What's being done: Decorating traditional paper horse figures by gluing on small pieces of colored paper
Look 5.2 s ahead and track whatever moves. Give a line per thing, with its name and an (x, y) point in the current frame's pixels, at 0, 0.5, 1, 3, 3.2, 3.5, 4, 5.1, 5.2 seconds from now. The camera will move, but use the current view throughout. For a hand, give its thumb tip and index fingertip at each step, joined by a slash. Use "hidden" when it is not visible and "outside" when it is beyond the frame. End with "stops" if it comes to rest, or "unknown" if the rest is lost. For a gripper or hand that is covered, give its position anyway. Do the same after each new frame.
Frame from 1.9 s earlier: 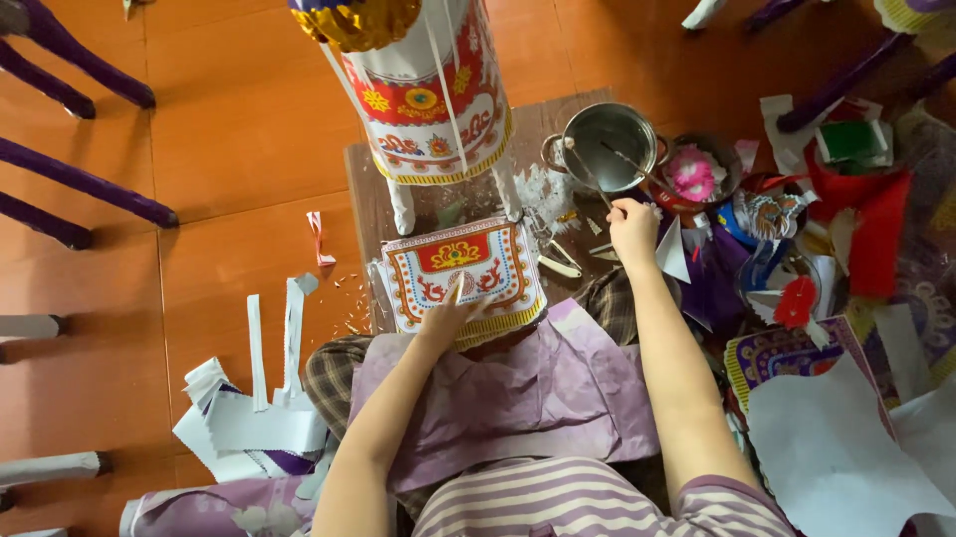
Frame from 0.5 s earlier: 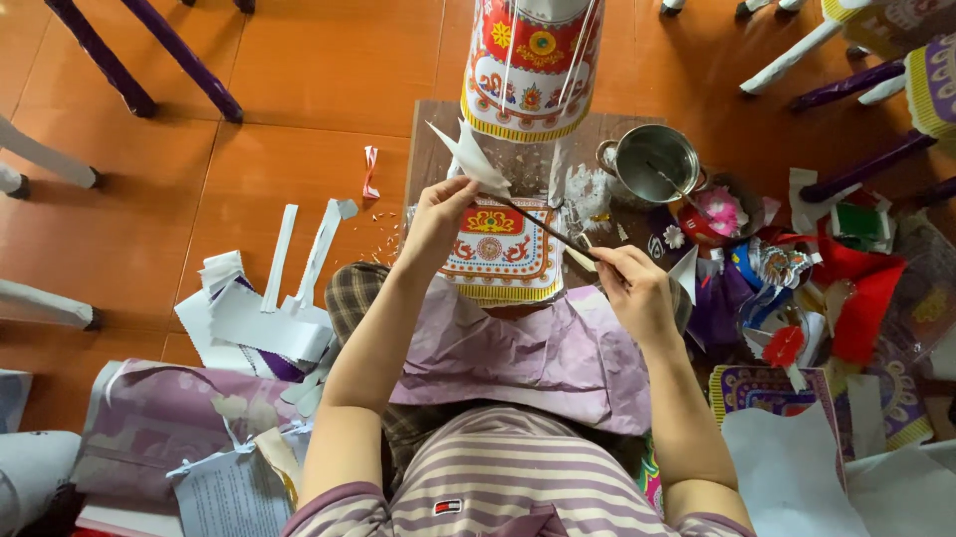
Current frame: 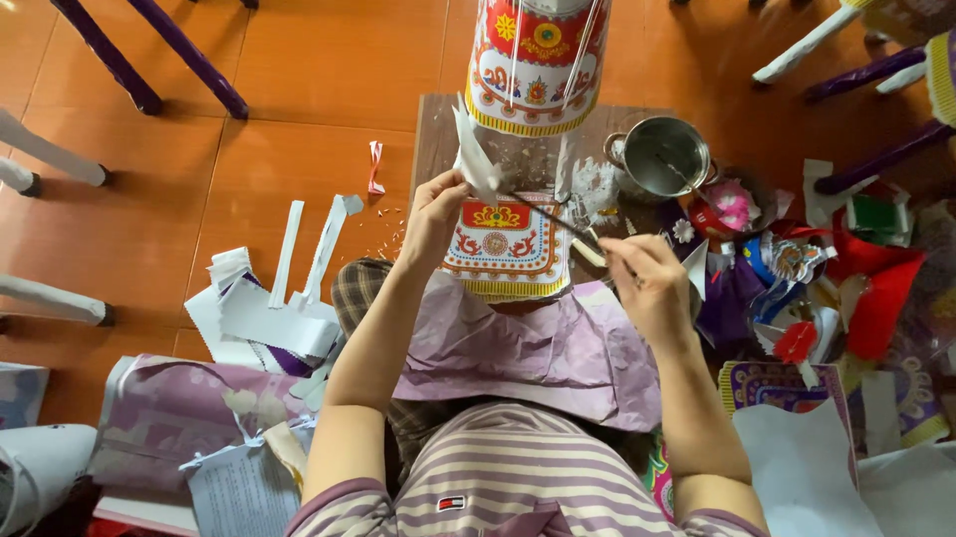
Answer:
thin dark glue stick: (556, 221) (559, 216) (568, 224) (725, 163) stops
white and gold paper horse ear: (474, 161) (464, 153) (469, 159) outside hidden hidden hidden outside outside
white and gold paper horse ear: (478, 155) (470, 153) (481, 162) outside outside outside outside outside outside
left hand: (472, 187)/(481, 192) (462, 183)/(476, 181) (468, 194)/(477, 199) outside outside outside outside outside outside
right hand: (614, 253)/(604, 244) (611, 251)/(601, 242) (608, 246)/(594, 238) outside outside outside outside outside outside

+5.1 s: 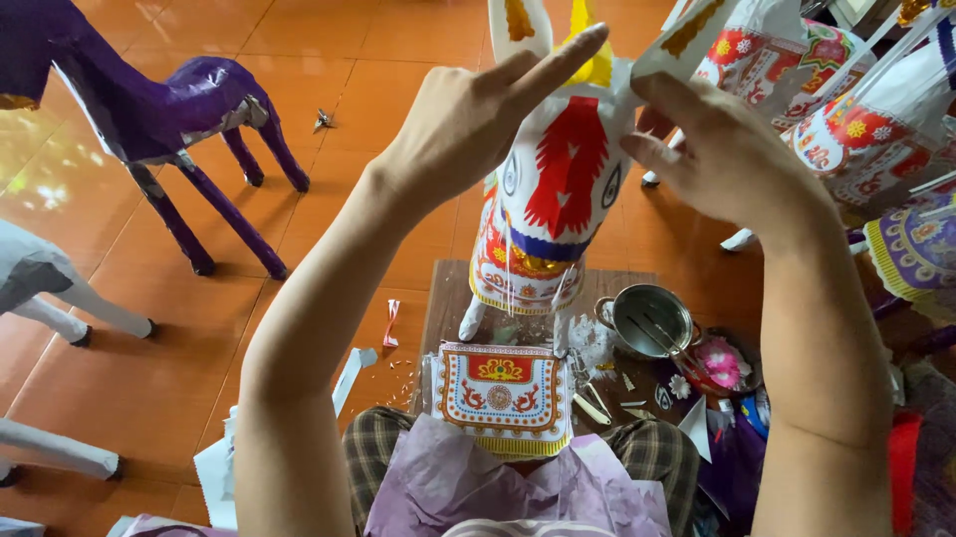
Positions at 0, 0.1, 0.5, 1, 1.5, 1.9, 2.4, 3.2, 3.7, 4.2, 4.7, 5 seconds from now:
white and gold paper horse ear: (518, 24) (531, 30) (543, 33) hidden hidden hidden hidden hidden hidden hidden hidden hidden
white and gold paper horse ear: (684, 36) (680, 44) (654, 33) hidden hidden hidden hidden hidden hidden hidden hidden hidden
left hand: (534, 94)/(592, 31) (544, 106)/(592, 45) (538, 64)/(553, 41) (567, 58)/(583, 35) (564, 53)/(580, 43) (561, 58)/(582, 40) (558, 52)/(578, 39) (548, 28)/(547, 37) unknown
right hand: (632, 145)/(631, 101) (624, 152)/(625, 104) (624, 104)/(619, 58) (633, 92)/(632, 42) (657, 90)/(640, 92) (657, 92)/(630, 83) (654, 81)/(666, 101) (649, 89)/(629, 67) (642, 81)/(668, 84) (634, 63)/(639, 94) (695, 116)/(688, 133) (679, 367)/(679, 360)

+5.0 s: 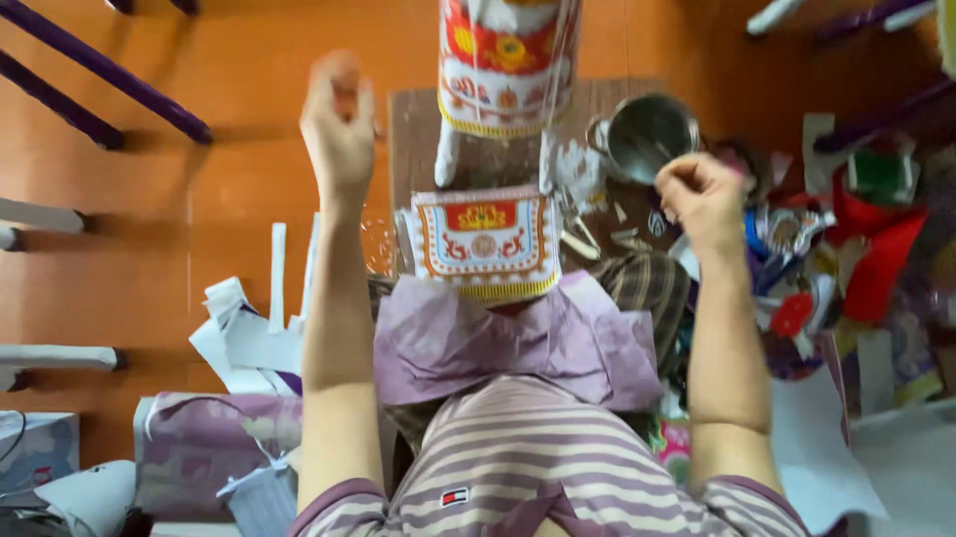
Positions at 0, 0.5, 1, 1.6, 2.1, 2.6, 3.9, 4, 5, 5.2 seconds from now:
thin dark glue stick: (651, 140) (651, 140) (651, 140) (651, 140) (651, 140) (651, 140) (646, 149) (654, 150) (556, 262) (535, 268)
pink paper flower: (724, 155) (724, 155) (724, 155) (754, 123) (626, 195) (556, 222) (517, 241) (509, 238) (472, 230) (467, 231)
left hand: (369, 88)/(354, 61) (475, 245)/(472, 234) (499, 270)/(505, 253) (495, 275)/(498, 257) (597, 245)/(591, 219) (520, 245)/(519, 247) (493, 263)/(492, 250) (486, 260)/(487, 255) (474, 247)/(468, 232) (471, 246)/(469, 235)
right hand: (667, 182)/(666, 175) (752, 298)/(750, 301) (723, 194)/(719, 184) (731, 151)/(733, 153) (583, 245)/(602, 247) (556, 246)/(567, 242) (657, 177)/(658, 173) (660, 191)/(658, 174) (611, 251)/(599, 238) (582, 297)/(566, 282)

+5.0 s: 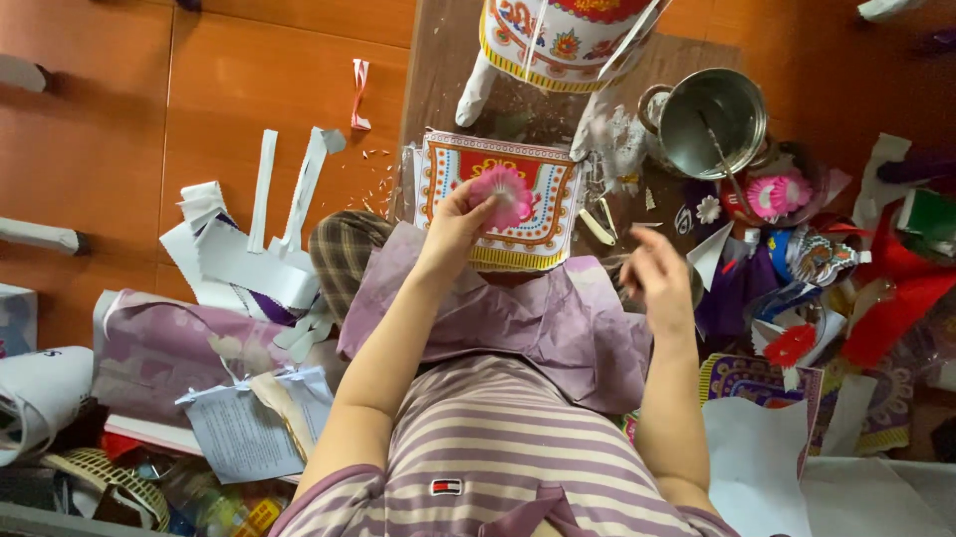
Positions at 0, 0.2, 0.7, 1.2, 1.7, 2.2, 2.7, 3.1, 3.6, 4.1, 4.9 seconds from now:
thin dark glue stick: (575, 239) (551, 240) (557, 241) (727, 144) (739, 144) stops
pink paper flower: (500, 197) (495, 195) (499, 192) (519, 200) (508, 204) (515, 197) (527, 205) (535, 216) (514, 212) (528, 206) (529, 209)
small white paper flower: (708, 209) (708, 209) (708, 209) (711, 203) (714, 197) (711, 195) (727, 212) (715, 231) (751, 214) (728, 203) (718, 202)
left hand: (494, 201)/(492, 181) (490, 198)/(492, 183) (478, 191)/(492, 181) (503, 197)/(509, 193) (483, 200)/(491, 193) (491, 196)/(499, 187) (502, 202)/(512, 194) (512, 211)/(524, 203) (489, 209)/(497, 200) (506, 202)/(516, 196) (506, 204)/(517, 198)
right hand: (639, 250)/(631, 230) (591, 290)/(581, 270) (597, 289)/(586, 268) (732, 208)/(736, 193) (718, 206)/(716, 205) (707, 198)/(704, 198) (729, 219)/(742, 206) (723, 227)/(726, 223) (771, 211)/(760, 211) (741, 208)/(736, 210) (720, 201)/(724, 209)

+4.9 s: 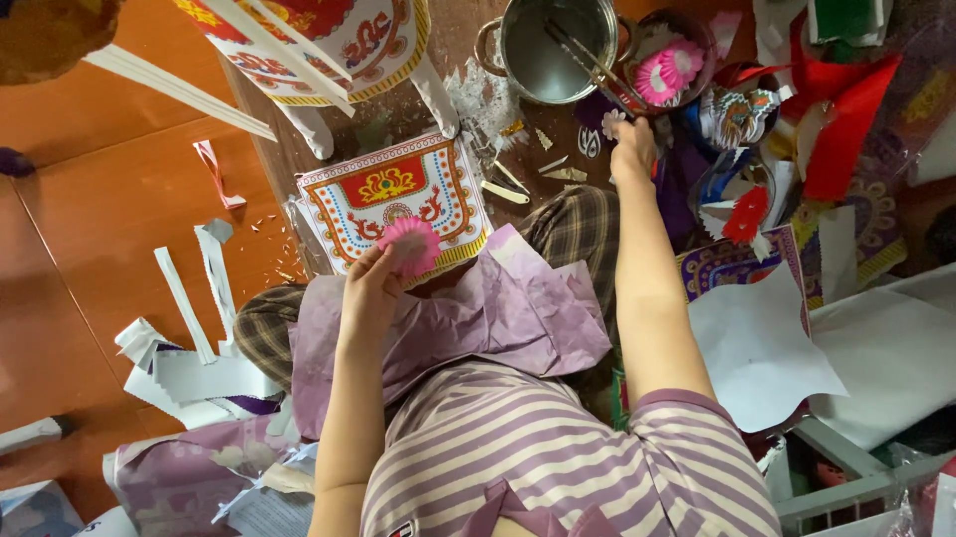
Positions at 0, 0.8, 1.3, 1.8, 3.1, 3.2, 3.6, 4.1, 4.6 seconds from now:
thin dark glue stick: (586, 63) (586, 63) (586, 63) (586, 63) (586, 63) (586, 63) (586, 63) (587, 60) (527, 117)
pink paper flower: (408, 246) (468, 311) (438, 337) (427, 267) (421, 272) (422, 268) (425, 257) (402, 242) (395, 246)
small white paper flower: (614, 124) (514, 233) (454, 271) (453, 270) (415, 258) hidden hidden hidden hidden
left hand: (385, 250)/(395, 236) (443, 312)/(464, 307) (428, 339)/(443, 341) (399, 264)/(414, 253) (423, 272)/(420, 265) (428, 273)/(422, 266) (401, 261)/(405, 238) (384, 253)/(382, 236) (371, 253)/(376, 244)
right hand: (613, 124)/(623, 127) (535, 247)/(508, 199) (454, 281)/(429, 230) (450, 265)/(450, 260) (427, 271)/(429, 250) (418, 280)/(421, 257) (432, 258)/(435, 259) (597, 100)/(595, 96) (534, 162)/(539, 151)

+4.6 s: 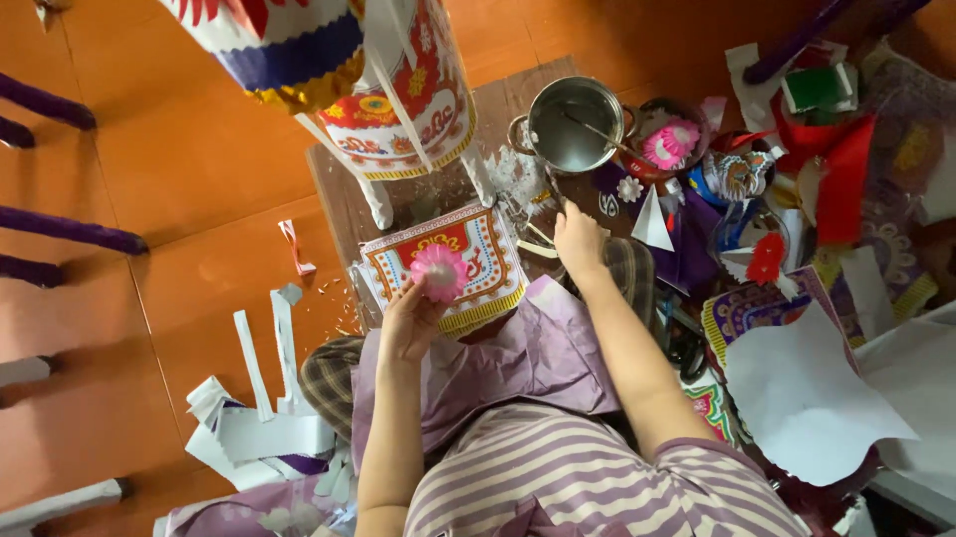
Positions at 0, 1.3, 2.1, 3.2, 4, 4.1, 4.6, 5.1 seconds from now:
thin dark glue stick: (550, 179) (467, 275) (584, 154) (615, 136) (615, 136) (615, 136) hidden hidden
pink paper flower: (438, 273) (423, 255) (428, 262) (397, 272) (441, 245) (445, 243) (389, 260) outside
left hand: (417, 278)/(422, 271) (403, 269)/(412, 254) (403, 273)/(416, 257) (376, 284)/(384, 268) (418, 255)/(432, 234) (412, 258)/(430, 237) (403, 254)/(383, 235) outside
right hand: (557, 215)/(561, 207) (517, 312)/(499, 301) (606, 194)/(598, 180) (553, 194)/(540, 176) (451, 252)/(425, 251) (454, 256)/(437, 255) (357, 277)/(384, 254) outside

